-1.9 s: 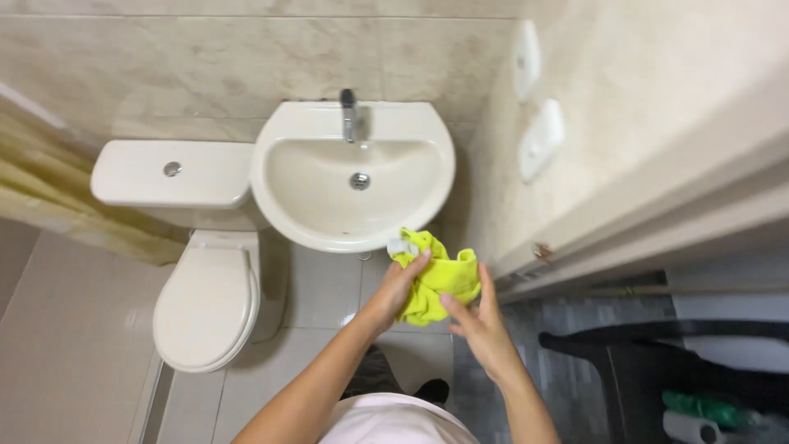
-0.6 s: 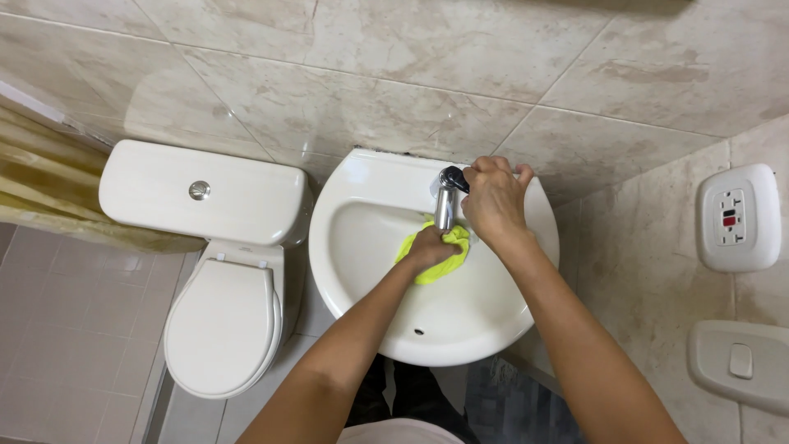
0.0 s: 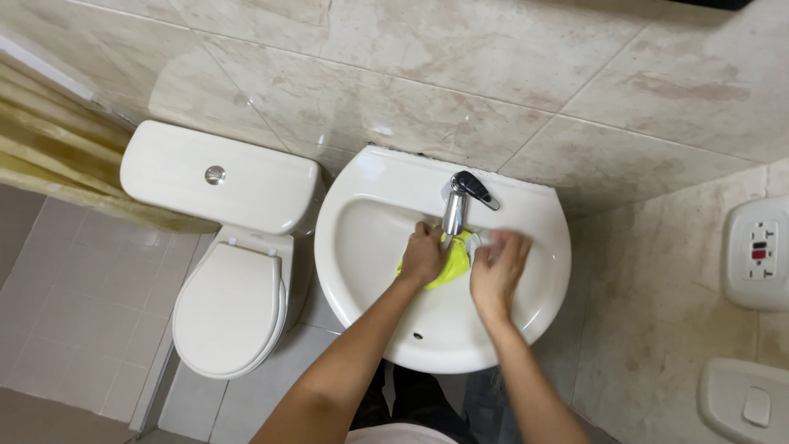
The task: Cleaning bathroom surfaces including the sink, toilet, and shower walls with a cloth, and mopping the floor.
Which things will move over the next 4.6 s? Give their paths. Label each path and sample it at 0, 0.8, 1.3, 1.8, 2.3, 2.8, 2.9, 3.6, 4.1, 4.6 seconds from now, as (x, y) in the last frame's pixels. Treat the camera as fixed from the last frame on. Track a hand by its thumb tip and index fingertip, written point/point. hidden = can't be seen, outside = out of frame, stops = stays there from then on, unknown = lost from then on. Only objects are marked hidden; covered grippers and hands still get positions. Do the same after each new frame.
neon yellow cloth: (446, 260) (439, 260) (435, 258) (422, 259) (474, 275) (434, 264) (424, 257) (444, 258) (453, 278) (439, 261)
left hand: (450, 243)/(441, 237) (436, 238)/(434, 245) (430, 246)/(436, 251) (421, 249)/(414, 248) (454, 236)/(455, 230) (429, 291)/(402, 261) (399, 272)/(393, 263) (448, 247)/(445, 249) (459, 239)/(454, 245) (423, 251)/(418, 240)
right hand: (487, 252)/(496, 238) (452, 244)/(448, 245) (442, 246)/(442, 241) (430, 218)/(419, 231) (487, 263)/(502, 262) (446, 251)/(448, 242) (435, 242)/(439, 239) (458, 236)/(456, 238) (460, 241)/(456, 252) (442, 276)/(471, 233)

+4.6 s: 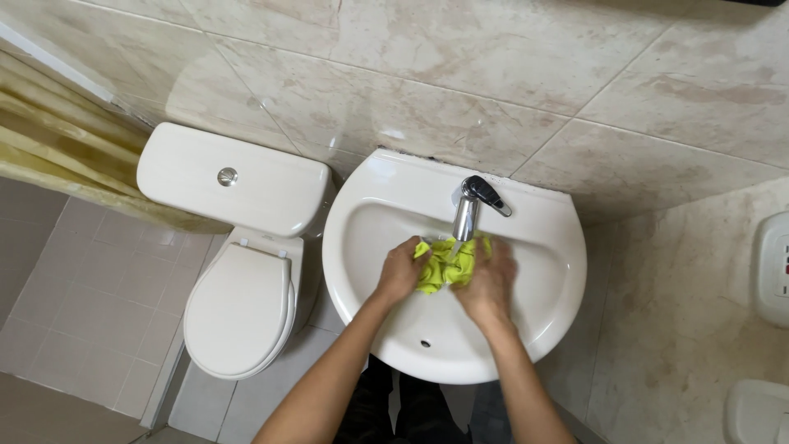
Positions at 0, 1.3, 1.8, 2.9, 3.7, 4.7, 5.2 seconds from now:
neon yellow cloth: (446, 264) (422, 297) (439, 251) (468, 262) (436, 264) (462, 270) (439, 263)
left hand: (430, 254)/(425, 243) (446, 243)/(458, 254) (452, 239)/(434, 243) (475, 241)/(452, 239) (416, 256)/(411, 244) (489, 259)/(467, 240) (452, 272)/(426, 227)
right hand: (449, 280)/(480, 236) (430, 253)/(427, 269) (446, 220)/(446, 237) (481, 249)/(494, 244) (412, 262)/(411, 257) (490, 258)/(520, 227) (463, 253)/(467, 229)

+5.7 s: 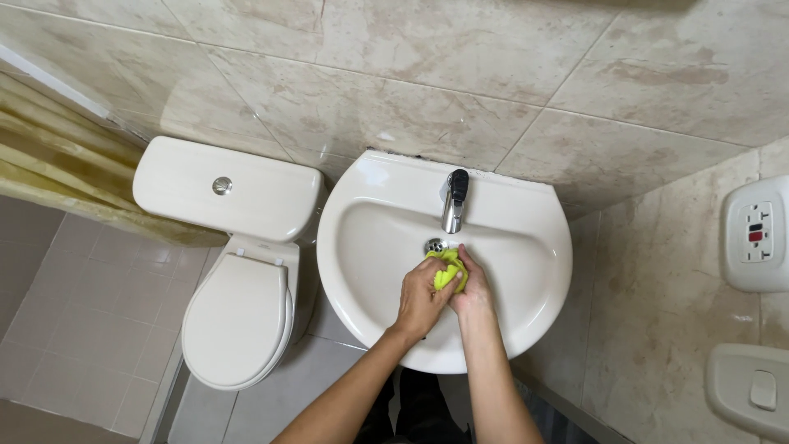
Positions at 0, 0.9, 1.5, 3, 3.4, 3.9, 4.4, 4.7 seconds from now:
neon yellow cloth: (449, 271) (449, 277) (443, 285) (419, 257) (422, 260) (421, 268) (456, 316) (433, 282)
left hand: (461, 273)/(450, 277) (446, 251)/(444, 261) (436, 254)/(433, 259) (424, 246)/(432, 242) (416, 240)/(406, 253) (404, 233)/(403, 235) (466, 287)/(530, 268) (469, 279)/(484, 265)
right hand: (456, 246)/(444, 248) (466, 242)/(463, 259) (471, 265)/(454, 274) (426, 280)/(427, 275) (430, 275)/(435, 262) (451, 269)/(438, 253) (464, 301)/(426, 355) (399, 297)/(410, 296)

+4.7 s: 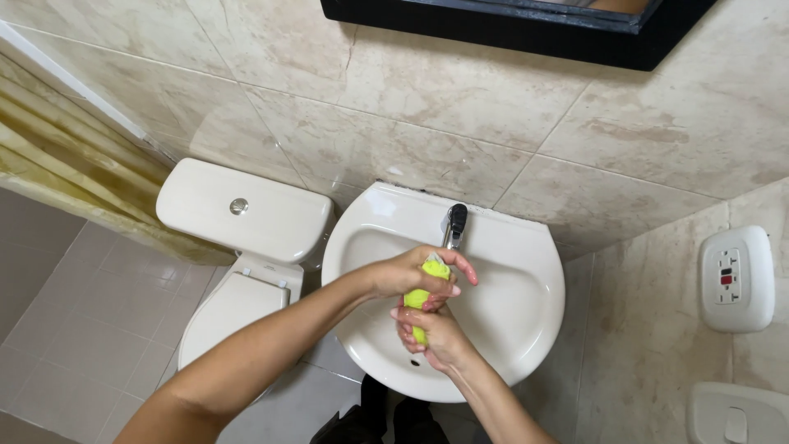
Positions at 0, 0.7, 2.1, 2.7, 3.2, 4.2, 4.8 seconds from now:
neon yellow cloth: (425, 297) (424, 265) (413, 283) (425, 304) (420, 312) (465, 319) (460, 352)
left hand: (457, 293)/(472, 282) (434, 258)/(426, 252) (419, 270)/(403, 263) (392, 277)/(395, 268) (451, 280)/(468, 291) (467, 292)/(442, 285) (465, 296)/(474, 309)
right hand: (394, 311)/(405, 311) (416, 282)/(421, 277) (416, 305)/(429, 272) (450, 294)/(450, 294) (464, 282)/(443, 272) (457, 303)/(443, 295) (480, 305)/(477, 297)

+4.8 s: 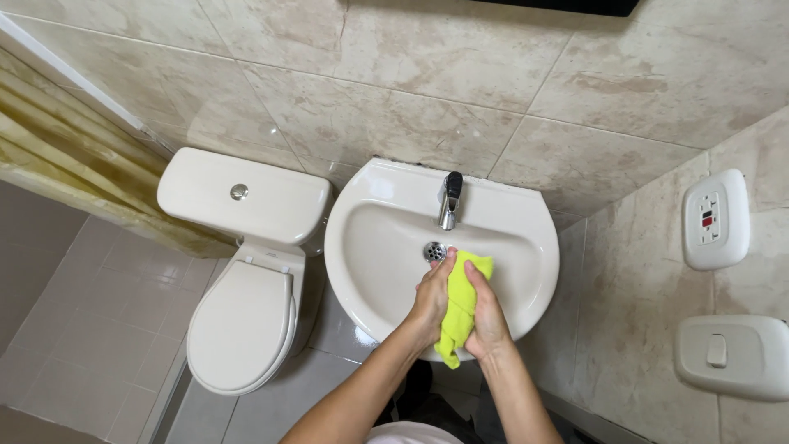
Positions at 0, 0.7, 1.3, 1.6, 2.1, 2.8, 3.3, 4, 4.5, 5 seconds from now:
neon yellow cloth: (459, 305) (502, 211) (530, 275) (460, 250) (342, 253) (340, 262) (525, 313) (260, 251) (248, 271) (230, 335)
left hand: (461, 249)/(471, 263) (413, 288)/(396, 269) (425, 297)/(417, 289) (371, 299)/(367, 294) (293, 300)/(295, 296) (266, 321)/(269, 320) (255, 320)/(256, 319) (236, 345)/(236, 344) (203, 388)/(205, 388) (191, 355)/(193, 355)
right hand: (476, 260)/(473, 256) (467, 230)/(465, 206) (517, 292)/(521, 273) (465, 245)/(488, 247) (354, 283)/(329, 252) (325, 262)/(334, 245) (520, 308)/(549, 312) (245, 249)/(279, 224) (250, 290)/(227, 278) (219, 377)/(213, 358)

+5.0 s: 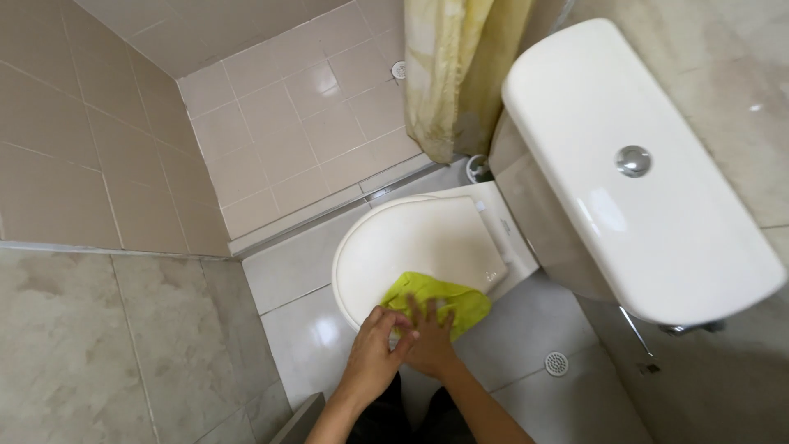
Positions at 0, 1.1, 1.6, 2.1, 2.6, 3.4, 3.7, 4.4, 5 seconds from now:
neon yellow cloth: (434, 305) (386, 288) (474, 191) (507, 245) (457, 319) (383, 406) (671, 336) (693, 124) (639, 367)
left hand: (414, 333)/(411, 328) (361, 299)/(365, 293) (388, 328)/(381, 309) (383, 336)/(379, 320) (365, 360)/(361, 350) (357, 359)/(363, 354) (420, 423)/(412, 382) (391, 427)/(384, 412) outside/(504, 440)
right hand: (388, 343)/(394, 307) (378, 322)/(360, 306) (477, 207)/(454, 186) (506, 273)/(498, 247) (474, 318)/(485, 293) (407, 367)/(394, 359) (734, 331)/(730, 316) (636, 142)/(655, 110) (680, 372)/(658, 352)

